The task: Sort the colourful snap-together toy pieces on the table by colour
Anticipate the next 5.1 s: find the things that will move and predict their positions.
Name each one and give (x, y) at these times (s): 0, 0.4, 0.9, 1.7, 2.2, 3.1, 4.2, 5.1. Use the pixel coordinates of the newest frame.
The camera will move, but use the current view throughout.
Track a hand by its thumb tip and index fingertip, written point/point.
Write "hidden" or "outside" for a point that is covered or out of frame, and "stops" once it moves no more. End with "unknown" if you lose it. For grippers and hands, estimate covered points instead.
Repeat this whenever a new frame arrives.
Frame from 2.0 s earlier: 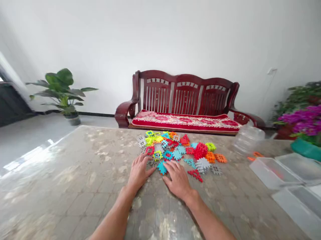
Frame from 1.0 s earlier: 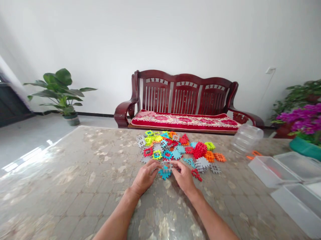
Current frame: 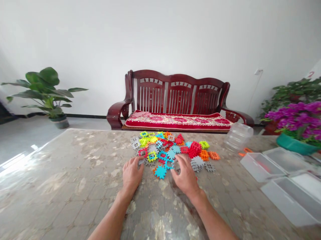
solid turquoise square piece: (160, 172) (160, 172) (160, 172) (161, 173) (162, 174) (166, 169) (178, 163) (178, 163)
turquoise square frame piece: (169, 165) (169, 165) (169, 165) hidden hidden hidden (168, 170) (165, 176)
grey lattice square piece: (177, 167) (211, 160) (211, 163) (211, 167) stops
right hand: (175, 169)/(174, 156) (208, 160)/(210, 154) (207, 158)/(208, 155) (160, 181)/(159, 166) (164, 180)/(161, 166) (169, 175)/(166, 165) (171, 175)/(164, 171) (161, 181)/(159, 173)

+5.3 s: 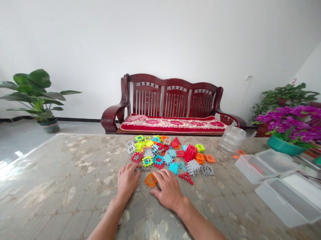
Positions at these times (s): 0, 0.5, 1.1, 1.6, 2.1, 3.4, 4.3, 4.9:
orange square frame piece: (151, 180) (149, 179) (143, 187) (143, 189) (151, 182) (162, 174) (211, 160) (207, 155)
right hand: (151, 191)/(151, 174) (151, 187)/(149, 175) (160, 176)/(157, 180) (146, 196)/(144, 188) (157, 180)/(152, 178) (163, 179)/(162, 167) (209, 161)/(218, 153) (204, 154)/(212, 150)

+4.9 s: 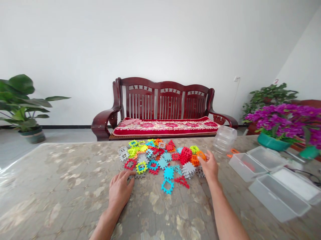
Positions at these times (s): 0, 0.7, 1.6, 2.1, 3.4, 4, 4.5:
solid turquoise square piece: (169, 173) (169, 173) (158, 181) (160, 191) (160, 191) (160, 191) (166, 197)
turquoise square frame piece: (168, 186) (168, 186) (168, 186) (165, 200) (173, 201) (177, 206) (167, 200)
orange square frame piece: (202, 156) hidden (196, 160) stops
red square frame piece: (130, 164) (130, 164) (130, 164) (130, 164) (132, 166) (124, 172) (123, 173)
left hand: (131, 178)/(135, 174) (132, 178)/(135, 174) (132, 179)/(136, 174) (131, 178)/(135, 173) (156, 173)/(154, 161) (139, 184)/(149, 171) (165, 207)/(169, 188)
right hand: (199, 156)/(207, 151) (201, 156)/(199, 152) (163, 176)/(160, 167) (166, 174)/(161, 171) (168, 171)/(162, 171) (169, 172)/(164, 167) (169, 168)/(165, 167)

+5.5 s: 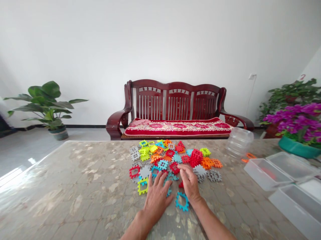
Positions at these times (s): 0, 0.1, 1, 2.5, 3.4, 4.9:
red lattice square piece: (175, 168) (175, 168) (176, 171) (176, 175) (175, 175) (177, 168)
left hand: (173, 194)/(173, 184) (168, 188)/(170, 182) (137, 171)/(136, 164) (140, 171)/(141, 166) stops
right hand: (182, 169)/(177, 168) (180, 170)/(176, 168) (178, 168)/(175, 166) (177, 180)/(173, 167) (175, 179)/(173, 168) (188, 165)/(181, 164)

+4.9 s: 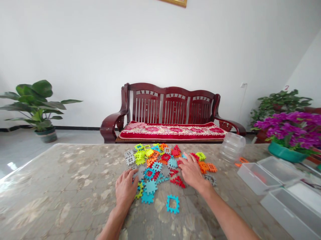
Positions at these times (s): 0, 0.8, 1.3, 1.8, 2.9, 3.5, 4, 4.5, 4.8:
red lattice square piece: (173, 173) (173, 173) (170, 172) (171, 174) (169, 181) stops
right hand: (184, 170)/(177, 168) (180, 176)/(173, 171) (177, 182)/(168, 184) (172, 185)/(165, 181) (171, 182)/(167, 184) (193, 151)/(192, 151) (188, 150)/(192, 154) (193, 154)/(192, 154) (194, 154)/(192, 154)

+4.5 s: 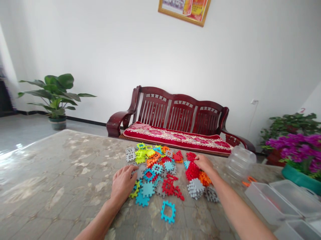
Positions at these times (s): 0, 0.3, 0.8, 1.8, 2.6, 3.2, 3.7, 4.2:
solid red square piece: (193, 171) (193, 171) (193, 171) (193, 171) (184, 172) (177, 172) (173, 178) (173, 178)

